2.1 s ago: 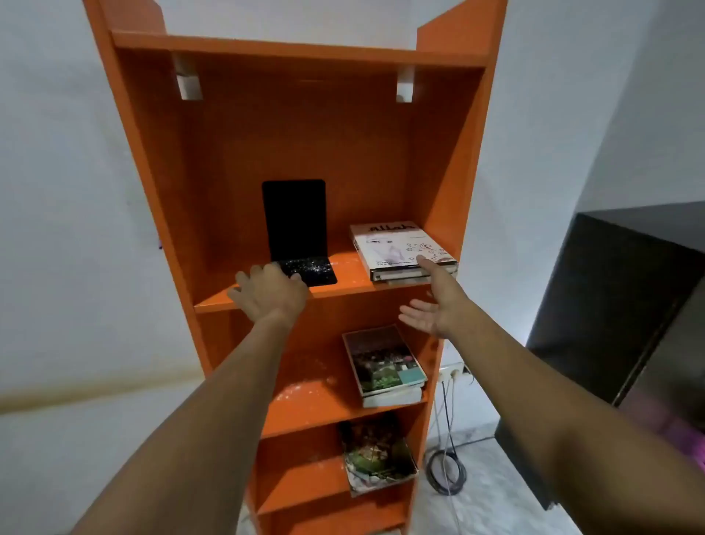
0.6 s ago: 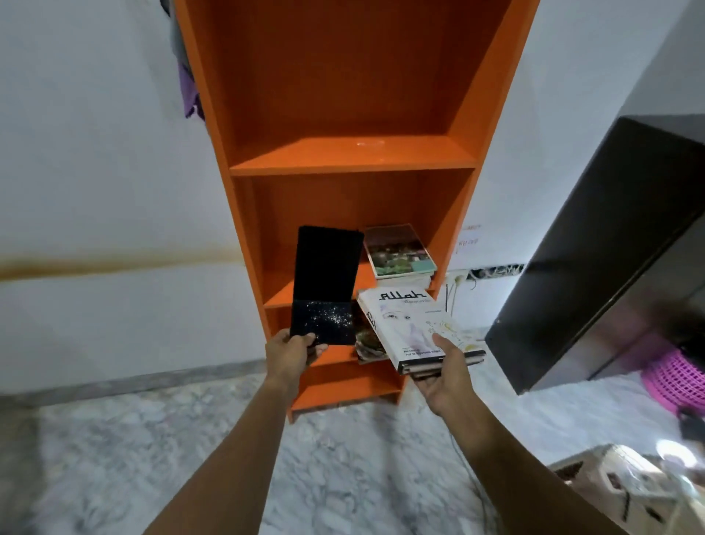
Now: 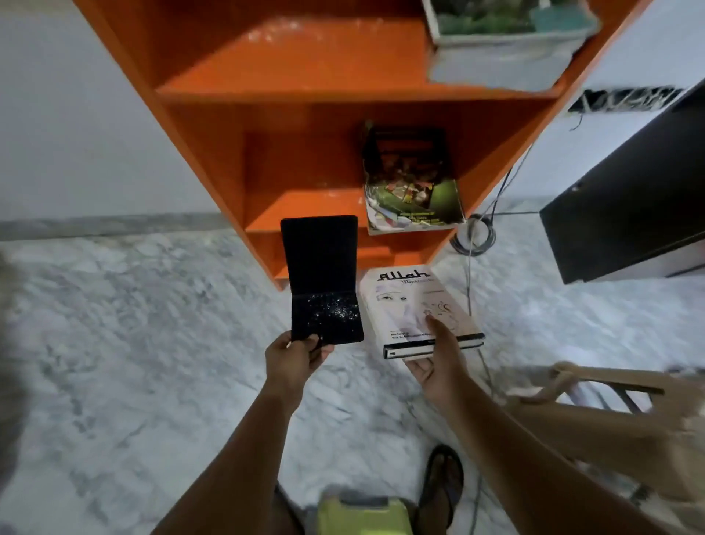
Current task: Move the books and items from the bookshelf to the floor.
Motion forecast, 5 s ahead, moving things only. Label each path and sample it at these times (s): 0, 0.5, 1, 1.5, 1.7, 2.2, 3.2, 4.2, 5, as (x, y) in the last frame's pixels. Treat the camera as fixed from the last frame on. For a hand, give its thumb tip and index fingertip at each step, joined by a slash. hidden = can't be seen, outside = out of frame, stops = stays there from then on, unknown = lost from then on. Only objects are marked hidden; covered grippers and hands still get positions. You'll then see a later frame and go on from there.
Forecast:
black metal bookend: (323, 281) (326, 317) (329, 328) (337, 340) stops
book stack with white "Allah" cover: (416, 310) (382, 324) (378, 329) (379, 336) (379, 336) (379, 336) (379, 336) (379, 336) hidden
book stack with blue-green "kolam hias" cover: (507, 28) (507, 28) (507, 28) (507, 28) (507, 28) (507, 28) (507, 28) (478, 249) (387, 351)
worn "Misteri" magazine stack: (410, 182) (410, 182) (410, 182) (410, 182) (410, 182) (410, 194) (388, 175) (361, 260) (359, 331)
left hand: (315, 341)/(317, 335) (327, 351)/(324, 347) (330, 348)/(317, 357) (367, 298)/(366, 296) (376, 270)/(379, 266) (378, 226)/(386, 234) (366, 194)/(362, 196) (341, 288)/(329, 285) (350, 330)/(343, 328)
right hand: (420, 321)/(423, 326) (379, 335)/(382, 336) (380, 346)/(402, 367) (399, 270)/(395, 267) (406, 251)/(404, 243) (404, 217)/(405, 226) (548, 1)/(546, 85) (496, 320)/(485, 297) (387, 361)/(391, 360)

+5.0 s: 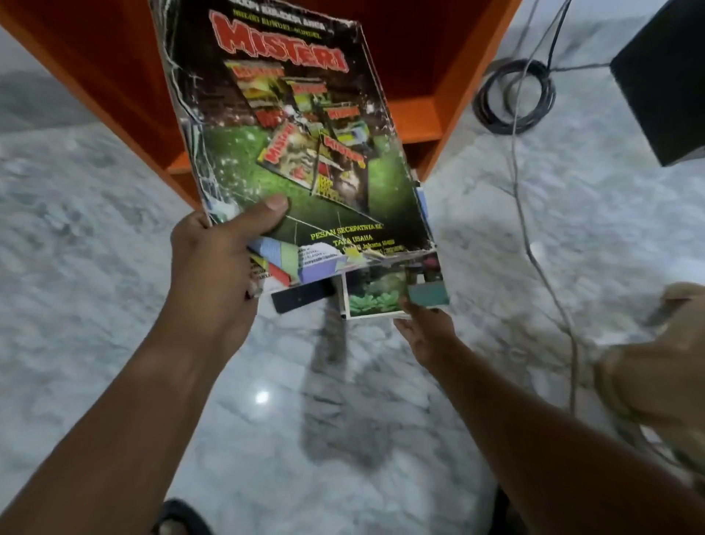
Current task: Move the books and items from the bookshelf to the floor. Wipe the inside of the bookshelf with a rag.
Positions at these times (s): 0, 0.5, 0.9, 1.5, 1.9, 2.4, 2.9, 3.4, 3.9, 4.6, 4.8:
book stack with blue-green "kolam hias" cover: (394, 287) (419, 306) hidden hidden hidden hidden hidden hidden hidden hidden hidden
worn "Misteri" magazine stack: (303, 138) (415, 222) (398, 241) hidden hidden hidden hidden hidden hidden hidden hidden
left hand: (294, 197)/(281, 205) (391, 261)/(390, 259) (371, 285)/(352, 276) unknown
right hand: (396, 303)/(404, 302) (426, 318)/(426, 307) (428, 321)/(433, 314) unknown

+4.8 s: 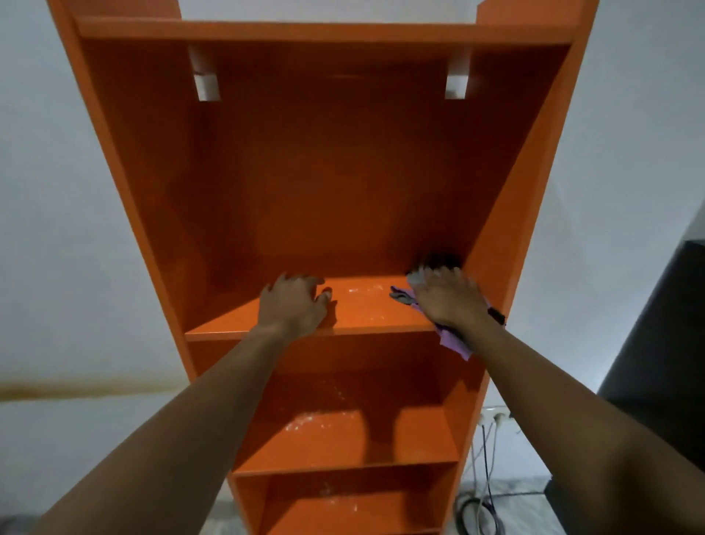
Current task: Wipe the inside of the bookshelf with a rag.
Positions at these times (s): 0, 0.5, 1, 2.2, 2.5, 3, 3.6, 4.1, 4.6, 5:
grey and purple rag: (432, 303) (393, 269) (340, 320) (276, 271) (251, 277) (227, 330) (418, 329) (439, 433) (406, 428) (396, 398)
left hand: (329, 290)/(323, 281) (318, 286)/(315, 288) (308, 266)/(299, 254) (233, 321)/(229, 307) (233, 318)/(219, 294) (210, 355)/(189, 323) (383, 369)/(365, 326) (392, 418)/(374, 379) (318, 420)/(311, 407) (319, 423)/(309, 406)
right hand: (420, 277)/(427, 273) (380, 263)/(392, 278) (328, 309)/(322, 300) (276, 273)/(279, 287) (242, 282)/(242, 272) (242, 350)/(218, 336) (451, 368)/(429, 326) (446, 393)/(448, 379) (404, 418)/(416, 421) (379, 401)/(386, 383)

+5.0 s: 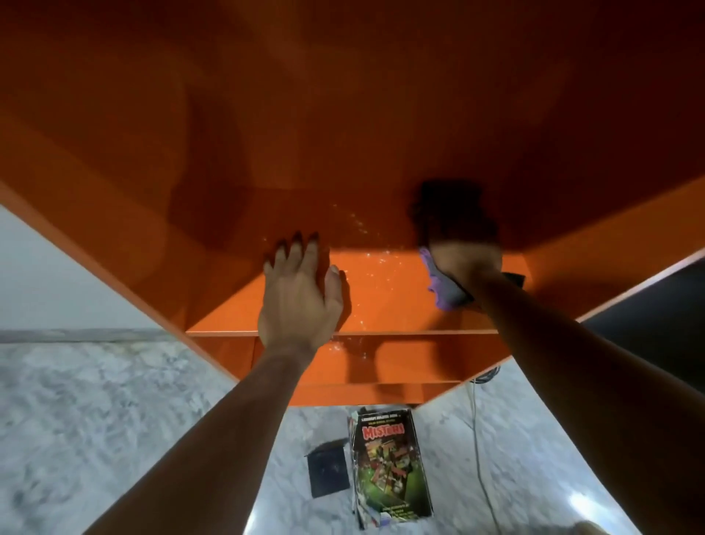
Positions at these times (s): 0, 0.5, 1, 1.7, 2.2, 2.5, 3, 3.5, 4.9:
grey and purple rag: (449, 237) (341, 298) (330, 342) (298, 234) (231, 301) (256, 317) (367, 333) (486, 351) (360, 214)
left hand: (329, 267)/(311, 240) (312, 254)/(300, 234) (234, 319)/(239, 284) (167, 314)/(167, 290) (169, 318)/(167, 295) (173, 316)/(158, 293) (220, 328)/(160, 312) (350, 379)/(325, 345) (182, 301)/(103, 296)
right hand: (423, 240)/(431, 215) (339, 290)/(327, 269) (354, 317)/(323, 293) (269, 232)/(264, 195) (223, 328)/(234, 314) (254, 328)/(270, 299) (369, 324)/(387, 315) (506, 346)/(515, 338) (363, 228)/(371, 209)

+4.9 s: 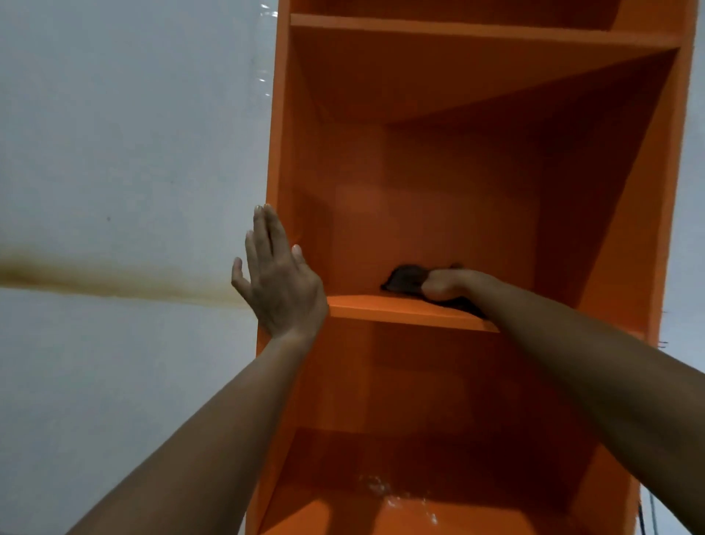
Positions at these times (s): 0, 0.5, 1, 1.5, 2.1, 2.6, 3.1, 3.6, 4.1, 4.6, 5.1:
grey and purple rag: (416, 283) (366, 284) (307, 284) (340, 454) (534, 524) (520, 487) (399, 459) outside outside (351, 464) (309, 514)

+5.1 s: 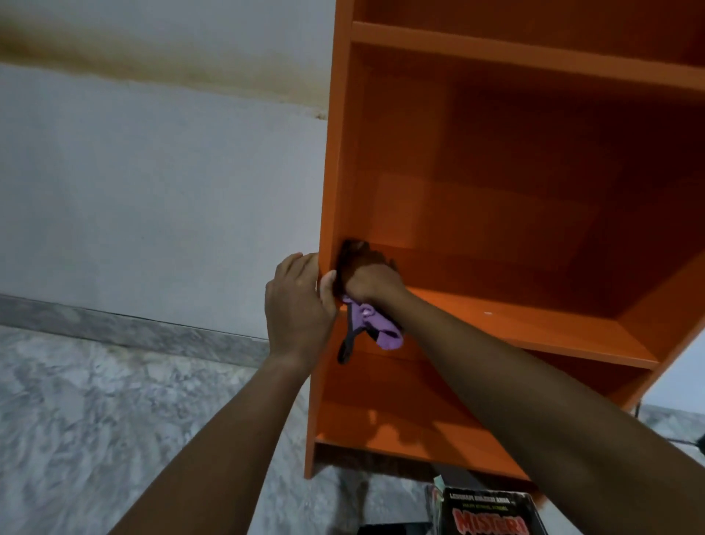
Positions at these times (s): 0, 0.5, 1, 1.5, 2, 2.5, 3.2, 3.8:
grey and purple rag: (366, 303) (466, 341) (600, 418) (573, 331) (592, 384) (533, 488) (365, 244) (326, 275)
left hand: (327, 270)/(322, 266) (419, 309)/(400, 261) (525, 312)/(505, 291) (522, 294)/(501, 273) (534, 320)/(514, 296) (506, 351)/(503, 344) (298, 144)/(310, 134) (301, 224)/(334, 233)
right hand: (335, 285)/(355, 247) (468, 306)/(466, 303) (619, 342)/(610, 349) (556, 293)/(558, 260) (597, 331)/(597, 336) (536, 355)/(518, 363) (368, 107)/(379, 40) (324, 280)/(310, 221)

